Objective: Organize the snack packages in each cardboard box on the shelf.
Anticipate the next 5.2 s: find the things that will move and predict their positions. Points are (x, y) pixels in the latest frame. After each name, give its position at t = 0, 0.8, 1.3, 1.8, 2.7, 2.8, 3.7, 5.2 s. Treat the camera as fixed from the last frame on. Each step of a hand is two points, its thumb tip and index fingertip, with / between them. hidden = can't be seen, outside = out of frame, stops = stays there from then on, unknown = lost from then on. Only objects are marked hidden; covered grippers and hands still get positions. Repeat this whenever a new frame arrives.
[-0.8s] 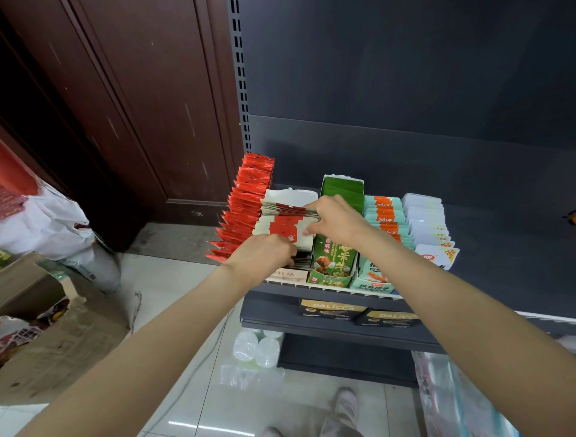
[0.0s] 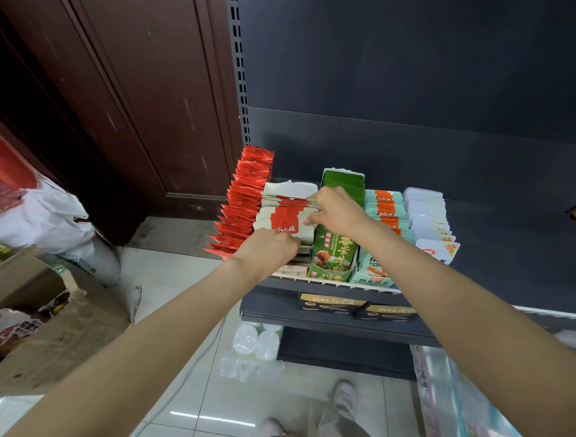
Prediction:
stack of cream and red snack packets: (286, 221) (293, 224) (296, 223) (296, 219) (291, 210) (291, 211) (292, 213) (290, 217)
left hand: (277, 240)/(289, 239) (285, 221)/(298, 207) (273, 223)/(296, 205) (268, 221)/(294, 200) (279, 241)/(289, 235) (276, 242)/(285, 236) (288, 238)/(297, 215) (286, 239)/(288, 200)
right hand: (302, 221)/(303, 217) (310, 215)/(308, 224) (310, 209)/(320, 215) (307, 211)/(299, 204) (315, 207)/(308, 195) (306, 221)/(301, 203) (328, 216)/(305, 196) (315, 206)/(303, 191)

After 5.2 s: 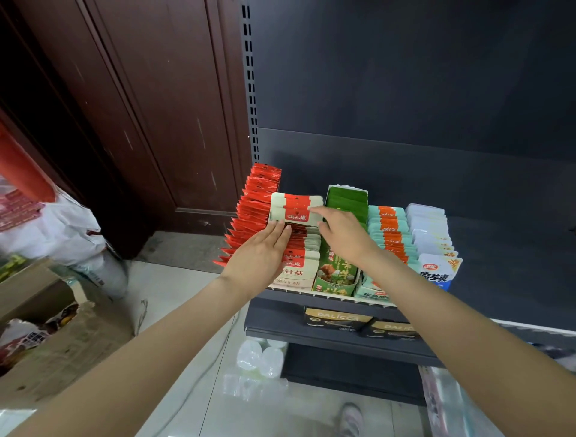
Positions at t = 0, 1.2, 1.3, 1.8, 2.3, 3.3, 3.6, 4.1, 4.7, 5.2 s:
left hand: (292, 251)/(294, 214) (303, 255)/(284, 202) (303, 254)/(285, 201) (303, 257)/(288, 197) (312, 247)/(291, 184) (293, 257)/(287, 193) (288, 241)/(287, 195) (289, 240)/(278, 191) (290, 251)/(283, 196) (295, 247)/(283, 193)
right hand: (320, 220)/(308, 206) (301, 209)/(294, 208) (309, 215)/(298, 213) (313, 219)/(296, 208) (327, 214)/(305, 192) (286, 255)/(303, 200) (290, 247)/(309, 193) (295, 232)/(310, 190) (281, 254)/(305, 193) (295, 240)/(305, 195)

